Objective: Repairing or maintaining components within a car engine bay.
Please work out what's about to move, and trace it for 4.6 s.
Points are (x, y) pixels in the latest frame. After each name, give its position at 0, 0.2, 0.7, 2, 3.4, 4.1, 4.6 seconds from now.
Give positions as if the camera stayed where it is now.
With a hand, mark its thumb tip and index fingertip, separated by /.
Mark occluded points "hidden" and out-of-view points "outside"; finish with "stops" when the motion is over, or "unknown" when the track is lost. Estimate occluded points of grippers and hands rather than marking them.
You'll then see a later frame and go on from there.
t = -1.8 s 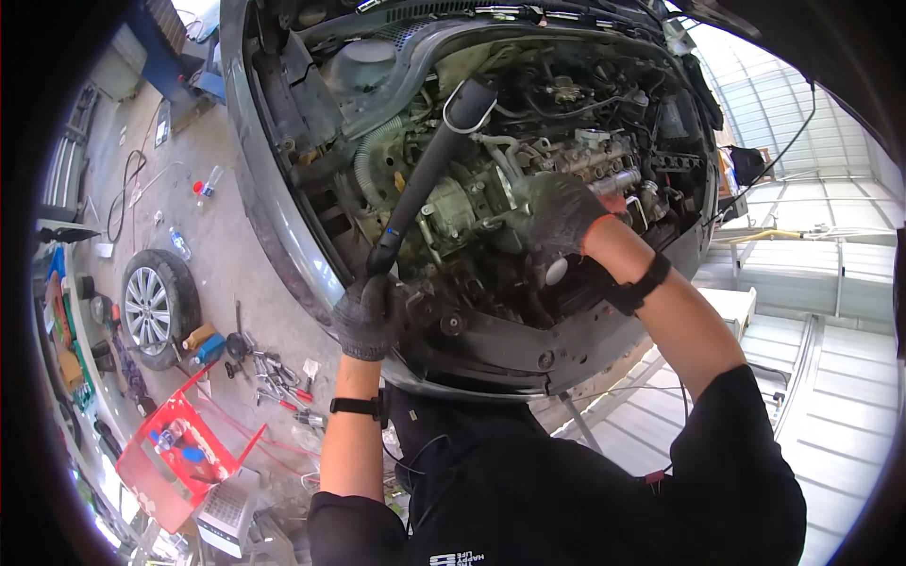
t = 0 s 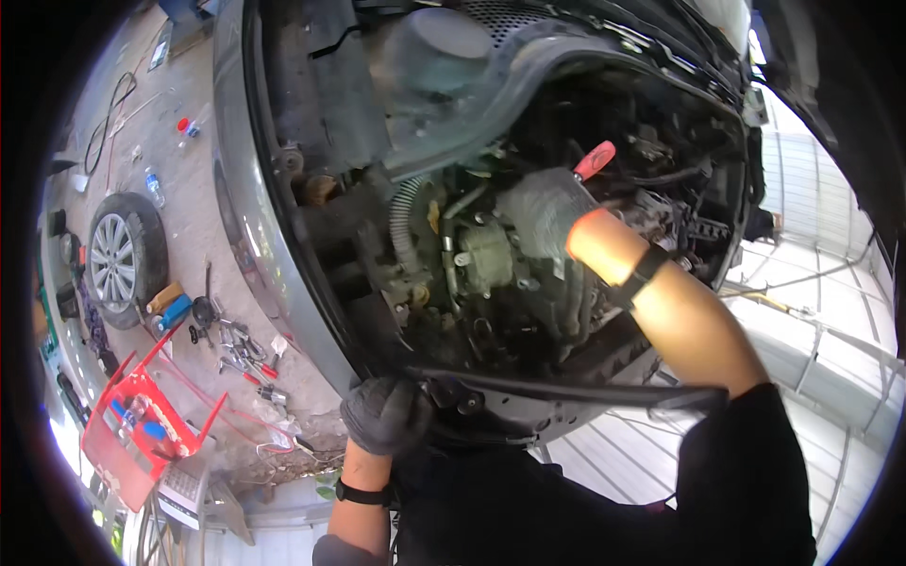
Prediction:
black bar work light with hook: (545, 389) (515, 335) hidden (481, 355) stops
red-handled ratchet with long extension: (580, 174) (572, 180) (594, 180) (535, 131) (544, 161) (527, 106) (533, 129)
left hand: (415, 393)/(412, 384) (406, 380)/(407, 374) (574, 264)/(581, 243) (535, 152)/(503, 139) (533, 176)/(513, 159) (525, 142)/(491, 113) (521, 155)/(498, 133)
right hand: (534, 228)/(533, 222) (515, 224)/(509, 210) (540, 228)/(532, 194) (600, 239)/(601, 238) (590, 224)/(589, 222) (599, 217)/(600, 212) (594, 221)/(593, 210)

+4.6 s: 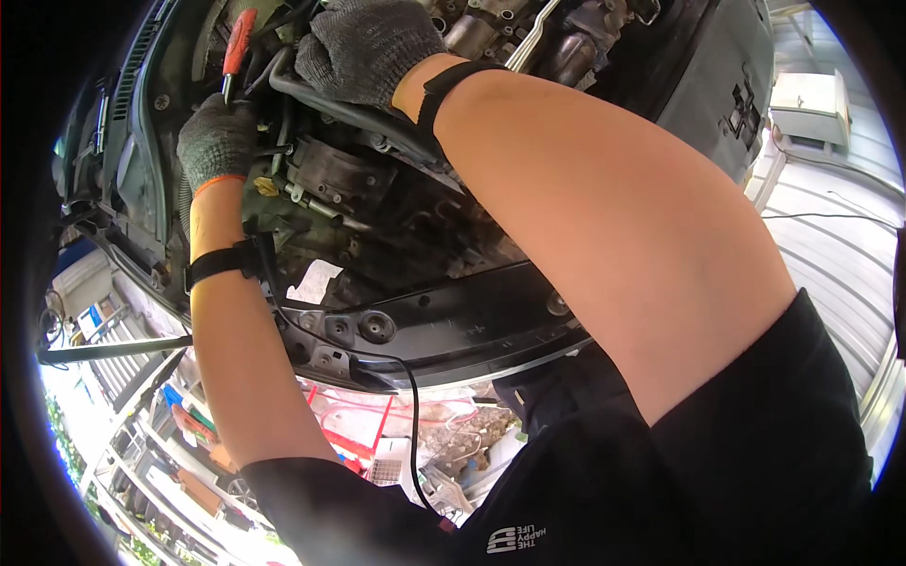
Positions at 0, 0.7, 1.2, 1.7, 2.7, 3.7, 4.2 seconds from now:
red-handled ratchet with long extension: (231, 76) (216, 85) (206, 89) (211, 99) hidden outside outside
left hand: (243, 98)/(228, 108) (247, 86)/(215, 120) (229, 104)/(207, 118) (236, 100)/(236, 121) (267, 483)/(283, 486) outside outside
right hand: (297, 53)/(318, 36) (304, 53)/(329, 37) (295, 56)/(316, 39) (317, 54)/(338, 41) (296, 92)/(320, 66) (689, 77)/(667, 39) (591, 468)/(608, 445)

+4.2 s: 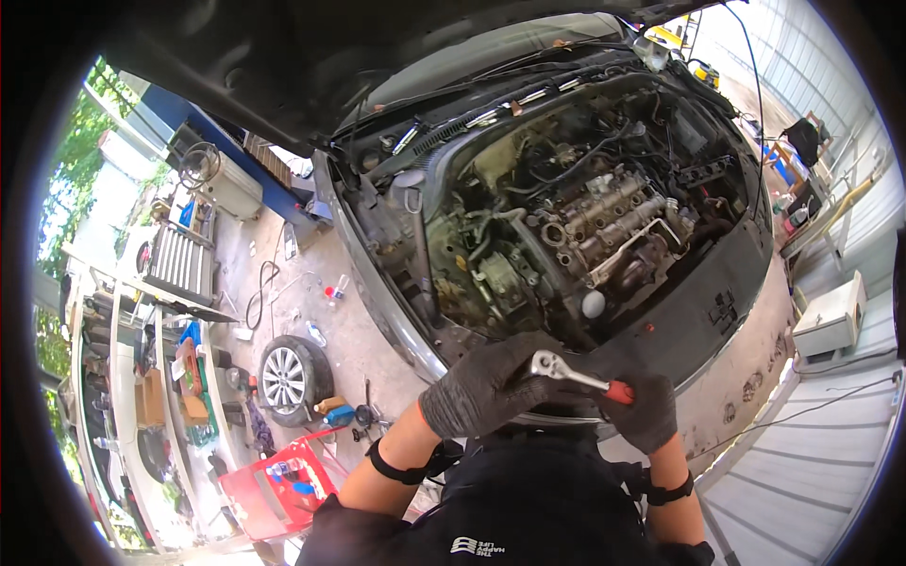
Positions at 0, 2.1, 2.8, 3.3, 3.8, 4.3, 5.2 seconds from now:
red-handled ratchet with long extension: (585, 379) (353, 196) (353, 196) (353, 196) hidden hidden hidden
left hand: (551, 396)/(556, 363) (394, 277)/(391, 280) (436, 565)/outside outside (367, 463)/(369, 463) (392, 421)/(397, 422) (381, 426)/(385, 423)
right hand: (599, 401)/(608, 389) (562, 209)/(566, 206) (483, 367)/(486, 358) (429, 424)/(424, 406) (369, 405)/(370, 395) (379, 384)/(379, 386) (385, 372)/(392, 365)

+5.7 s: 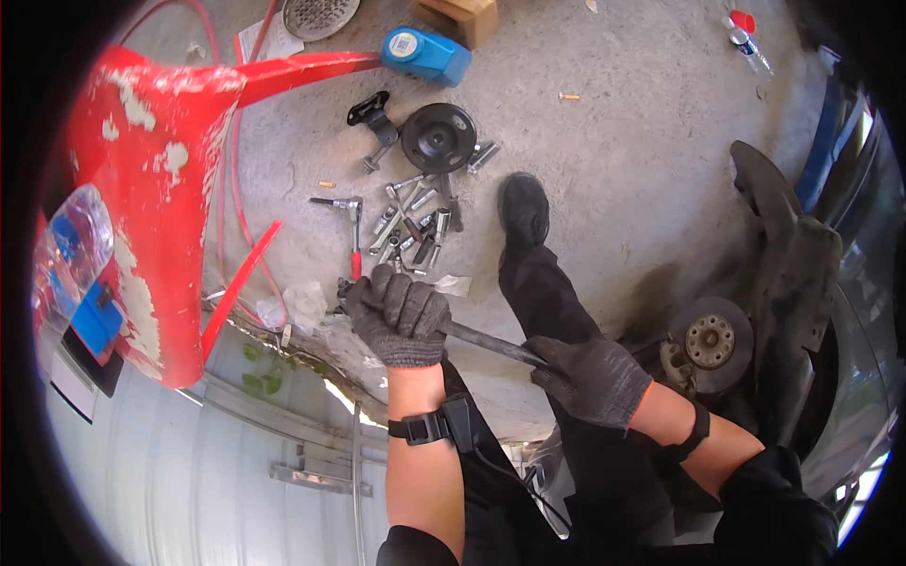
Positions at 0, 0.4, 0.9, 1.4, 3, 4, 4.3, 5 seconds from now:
dark steel extension bar: (481, 340) (514, 331) (523, 313) (470, 366) (461, 390) (478, 339) stops
red-handled ratchet with bit socket: (355, 239) (355, 239) (355, 239) (355, 239) (355, 239) (354, 228) (353, 231) (369, 259)
left hand: (355, 274)/(372, 298) (433, 247)/(457, 251) (465, 292)/(467, 291) (374, 303)/(404, 287) (404, 311)/(403, 313) (368, 208)/(351, 212) (363, 215)/(349, 215) (399, 217)/(382, 229)
right hand: (539, 374)/(538, 349) (566, 383)/(569, 348) (570, 354)/(575, 322) (574, 394)/(561, 383) (525, 425)/(538, 415) (521, 399)/(534, 395) (516, 393)/(530, 391) (510, 388)/(526, 389)

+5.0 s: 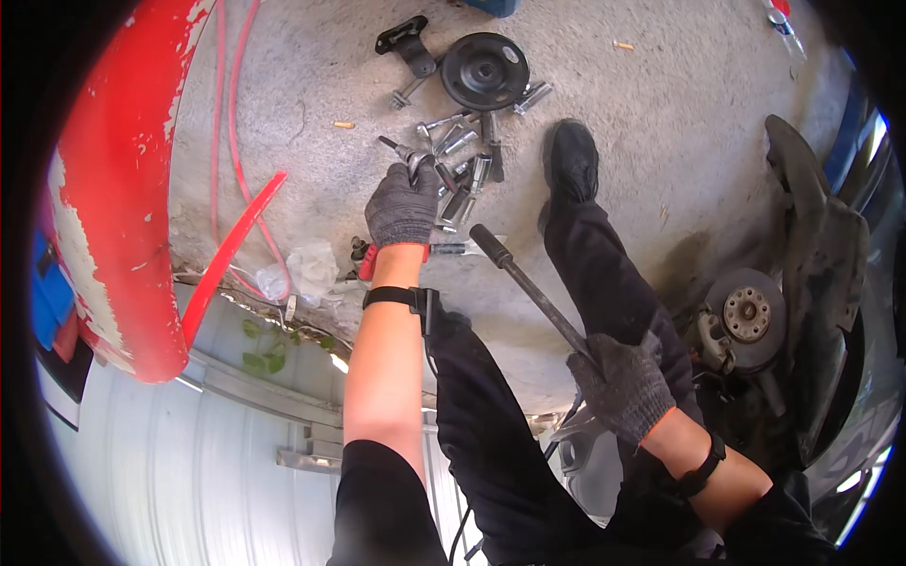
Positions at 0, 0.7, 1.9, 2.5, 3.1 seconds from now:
dark steel extension bar: (539, 299) (628, 367) outside (672, 535) hidden
red-handled ratchet with bit socket: (394, 212) outside outside outside (697, 564)
left hand: (431, 162)/(408, 179) (409, 492)/(437, 465) outside (662, 557)/(671, 552) (673, 542)/(694, 520)
right hand: (575, 360)/(590, 361) (630, 417)/(625, 440) outside (639, 550)/(635, 544) (689, 530)/(688, 526)

